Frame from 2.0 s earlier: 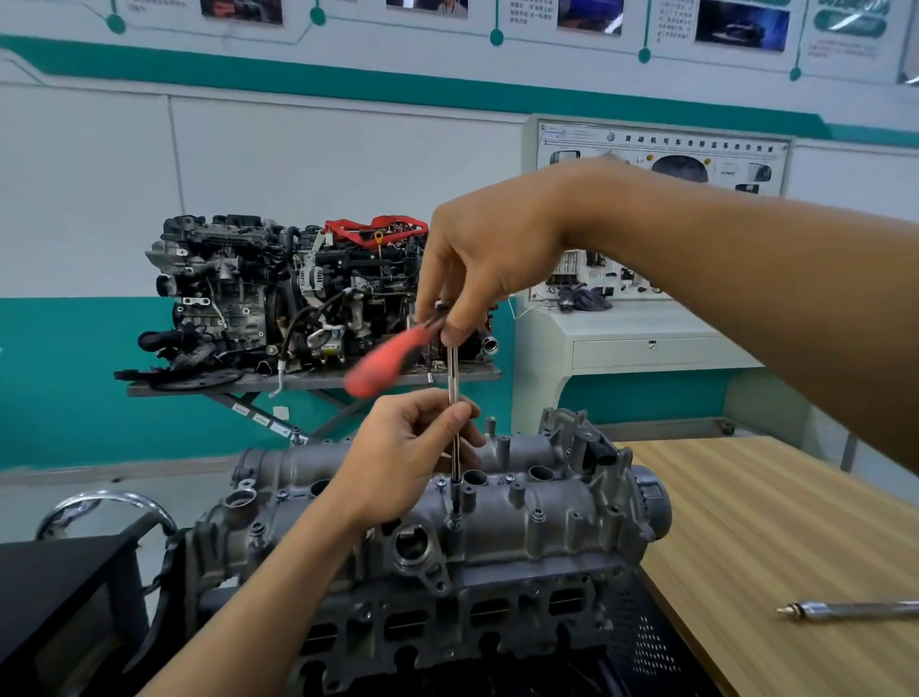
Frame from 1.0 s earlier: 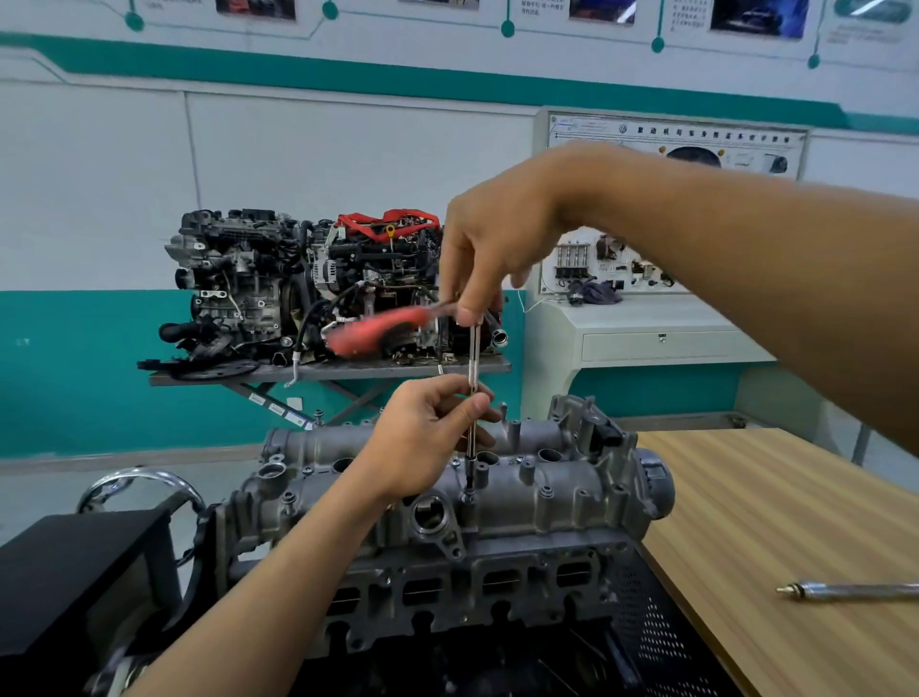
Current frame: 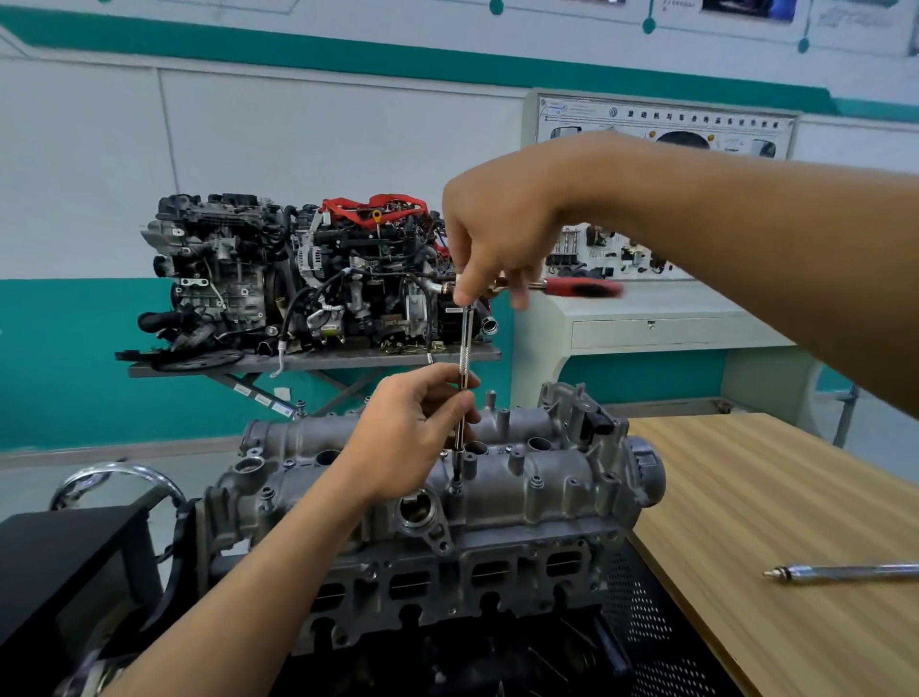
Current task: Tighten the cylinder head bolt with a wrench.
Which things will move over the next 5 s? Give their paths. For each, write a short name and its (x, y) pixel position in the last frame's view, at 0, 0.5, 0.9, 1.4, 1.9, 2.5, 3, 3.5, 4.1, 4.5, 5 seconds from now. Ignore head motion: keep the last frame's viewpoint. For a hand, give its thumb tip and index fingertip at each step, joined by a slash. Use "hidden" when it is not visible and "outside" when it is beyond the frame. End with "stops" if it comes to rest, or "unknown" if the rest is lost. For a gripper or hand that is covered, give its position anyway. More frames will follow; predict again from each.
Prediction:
red-handled ratchet wrench: (546, 287) (526, 302) (456, 280) (564, 308) (435, 274) (415, 279) (478, 287) (559, 304) (565, 326) (464, 292) (547, 297)
left hand: (464, 397)/(476, 391) (470, 389)/(470, 402) (467, 390)/(478, 382) (475, 400)/(471, 398) (487, 391)/(463, 389) (463, 389)/(475, 381) (472, 394)/(474, 401) (484, 384)/(472, 391) (490, 382)/(480, 399) (495, 384)/(480, 397) (477, 385)/(493, 382)
right hand: (450, 297)/(482, 293) (407, 297)/(466, 290) (456, 310)/(412, 281) (425, 300)/(458, 288) (447, 313)/(427, 266) (448, 320)/(418, 290) (471, 323)/(459, 303) (450, 300)/(518, 311) (452, 299)/(497, 296) (460, 326)/(428, 281) (482, 338)/(440, 304)

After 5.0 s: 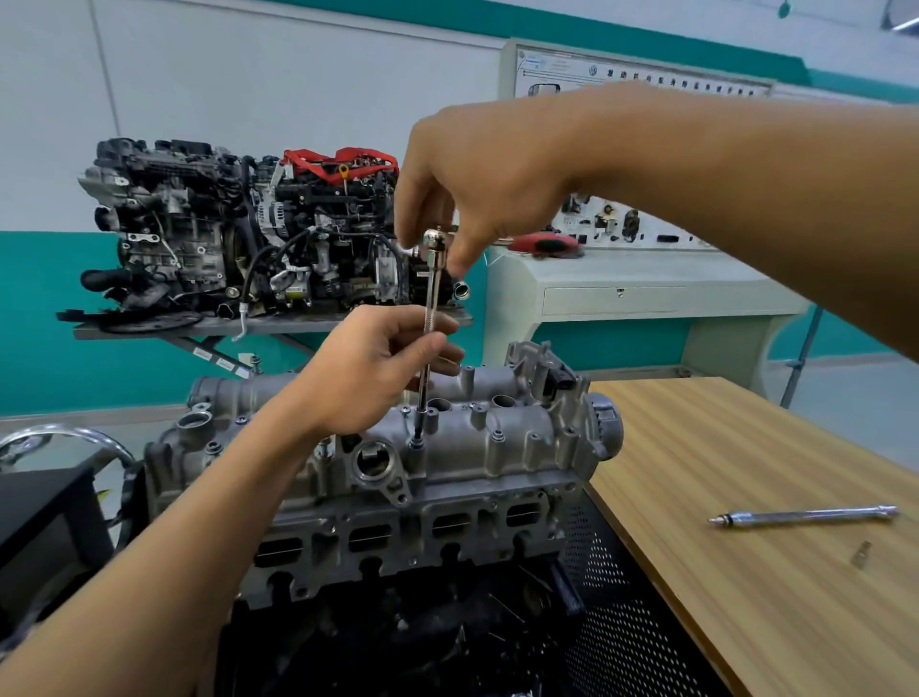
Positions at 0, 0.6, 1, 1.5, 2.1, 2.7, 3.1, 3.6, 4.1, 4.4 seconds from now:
red-handled ratchet wrench: (510, 243) (521, 281) (441, 237) (426, 236) (522, 253) (525, 244) (465, 233) (470, 236) (418, 186) (319, 152)
chrome socket extension bar: (427, 342) (431, 344) (425, 344) (419, 342) (420, 342) (428, 347) (439, 340) (432, 342) (419, 303) (331, 281)
left hand: (438, 337)/(454, 334) (444, 336)/(448, 343) (445, 340)/(447, 344) (444, 322)/(446, 325) (452, 316)/(449, 324) (459, 318)/(454, 336) (455, 377)/(432, 402) (446, 378)/(441, 398) (433, 336)/(428, 363) (349, 326)/(351, 346)
right hand: (442, 285)/(398, 249) (432, 284)/(490, 260) (436, 276)/(417, 245) (427, 274)/(416, 256) (409, 261)/(474, 250) (443, 278)/(491, 266) (444, 275)/(426, 253) (422, 267)/(456, 257) (396, 215)/(391, 207) (286, 180)/(299, 169)

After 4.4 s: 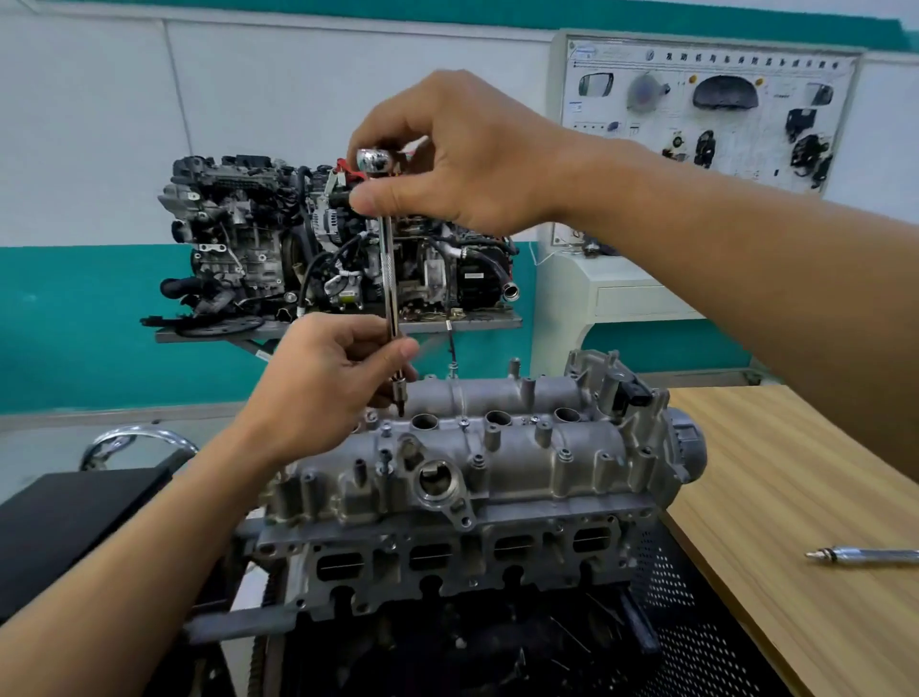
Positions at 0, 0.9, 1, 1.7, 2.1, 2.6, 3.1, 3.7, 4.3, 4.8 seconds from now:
red-handled ratchet wrench: (382, 161) (375, 210) (373, 210) (485, 230) (381, 215) (470, 226) (394, 223) (377, 219) (364, 218) (383, 220)
chrome socket extension bar: (392, 295) (377, 348) (374, 347) (389, 350) (375, 355) (382, 350) (384, 352) (374, 353) (372, 350) (381, 352)
left hand: (409, 340)/(411, 361) (394, 383)/(397, 398) (391, 381)/(391, 399) (423, 291)/(405, 279) (419, 299)/(398, 303) (404, 303)/(422, 296) (414, 285)/(424, 284) (406, 286)/(405, 293) (381, 275)/(393, 299) (393, 289)/(413, 297)
right hand: (350, 192)/(361, 179) (355, 229)/(374, 230) (351, 226)/(365, 227) (384, 258)/(442, 246) (359, 254)/(391, 255) (388, 258)/(414, 252) (404, 246)/(362, 223) (368, 245)/(343, 220) (364, 251)/(357, 234) (380, 247)/(341, 225)

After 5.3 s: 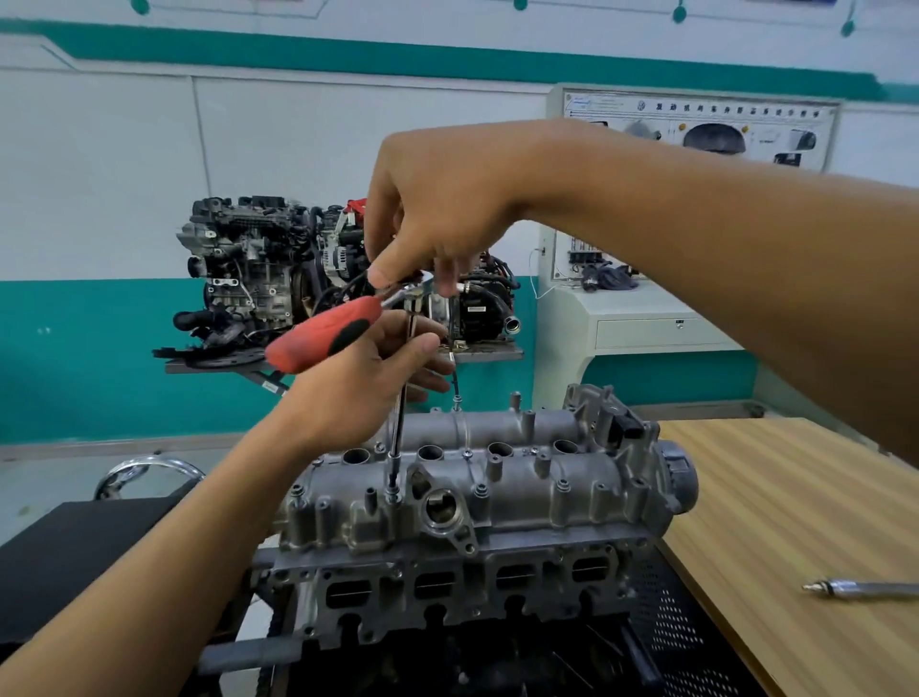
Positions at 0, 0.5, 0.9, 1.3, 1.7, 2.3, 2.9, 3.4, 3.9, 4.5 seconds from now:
red-handled ratchet wrench: (359, 316) (390, 278) (488, 285) (484, 283) (448, 279) (405, 278) (499, 303) (463, 292) (494, 296) (495, 296)
left hand: (430, 339)/(441, 341) (412, 336)/(399, 339) (419, 356)/(413, 337) (404, 359)/(411, 358) (395, 368)/(412, 346) (410, 360)/(394, 350) (419, 367)/(405, 358) (415, 390)/(409, 379) (415, 393)/(411, 374) (428, 395)/(425, 378)
right hand: (366, 272)/(378, 264) (378, 300)/(361, 270) (371, 282)/(395, 294) (381, 289)/(389, 298) (373, 309)/(360, 287) (380, 313)/(405, 303) (366, 335)/(393, 312) (344, 333)/(351, 307) (366, 348)/(357, 303) (359, 347)/(369, 322)

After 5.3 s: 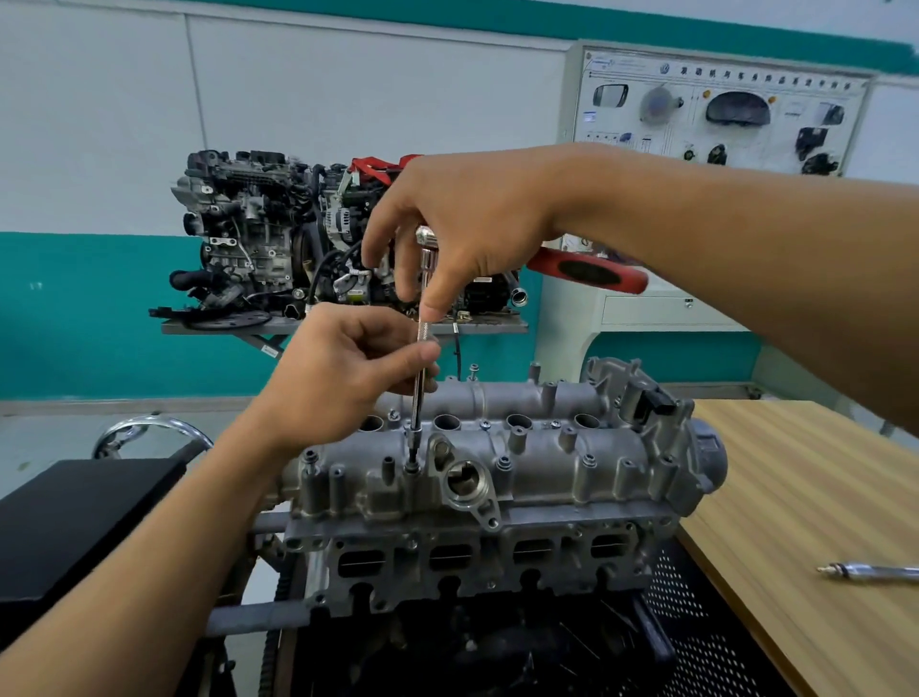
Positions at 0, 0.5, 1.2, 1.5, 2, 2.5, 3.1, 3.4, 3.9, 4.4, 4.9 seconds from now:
red-handled ratchet wrench: (536, 260) (436, 232) (488, 244) (418, 230) (434, 233) (499, 241) (521, 253) (430, 230) (397, 234) (457, 235) (441, 238)
left hand: (434, 346)/(429, 350) (425, 343)/(436, 350) (448, 319)/(439, 337) (422, 319)/(439, 332) (438, 324)/(434, 343) (444, 310)/(430, 326) (442, 314)/(451, 326) (424, 311)/(444, 325) (434, 303)/(418, 333) (438, 307)/(438, 337) (435, 329)/(440, 354)
right hand: (412, 324)/(371, 270) (428, 264)/(400, 242) (429, 266)/(413, 248) (407, 252)/(398, 231) (432, 263)/(395, 228) (421, 267)/(450, 256) (430, 254)/(466, 257) (406, 253)/(412, 256) (404, 258)/(375, 245) (394, 258)/(406, 250) (379, 247)/(449, 257)

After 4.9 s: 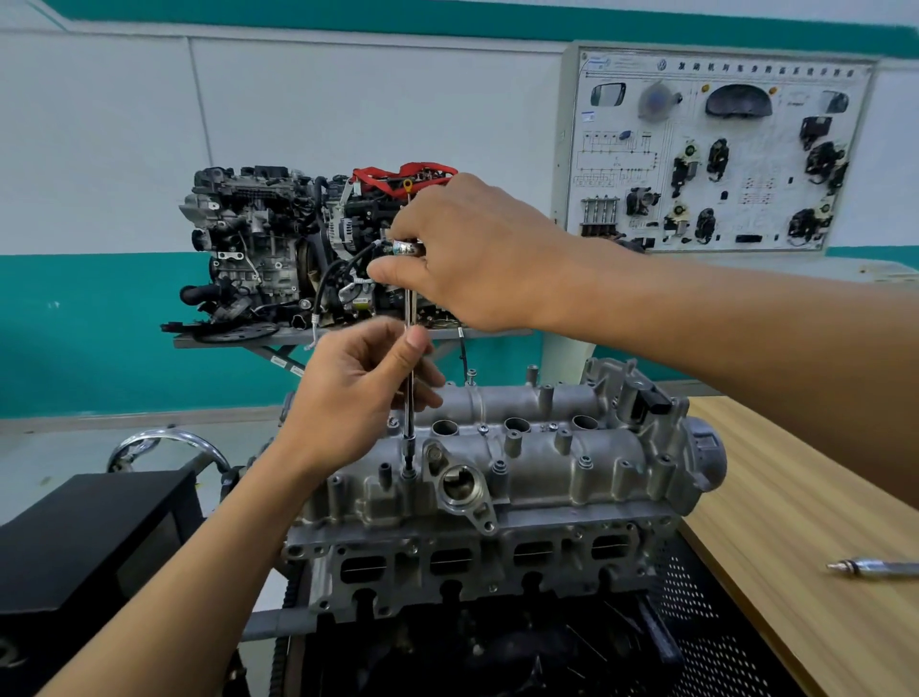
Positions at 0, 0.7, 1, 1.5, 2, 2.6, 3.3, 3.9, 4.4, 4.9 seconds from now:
red-handled ratchet wrench: (416, 249) (410, 224) (325, 193) (282, 212) (293, 224) (411, 199) (387, 424) (396, 434) stops
chrome socket extension bar: (409, 366) (406, 345) (329, 327) (289, 350) (298, 353) (299, 357) (305, 357) (301, 356) (296, 357) (303, 361)
left hand: (421, 336)/(429, 360) (416, 412)/(422, 403) (350, 402)/(357, 394) (308, 413)/(317, 403) (322, 377)/(312, 359) (309, 322)/(330, 323) (306, 336)/(325, 342) (291, 360)/(295, 342) (303, 372)/(343, 380) (295, 371)/(333, 382)
right hand: (364, 258)/(431, 265) (371, 236)/(432, 265) (299, 215)/(295, 193) (256, 229)/(256, 198) (252, 241)/(347, 227) (311, 131)/(298, 161) (388, 429)/(370, 413) (294, 331)/(261, 331) (300, 326)/(263, 341) (291, 324)/(269, 343)

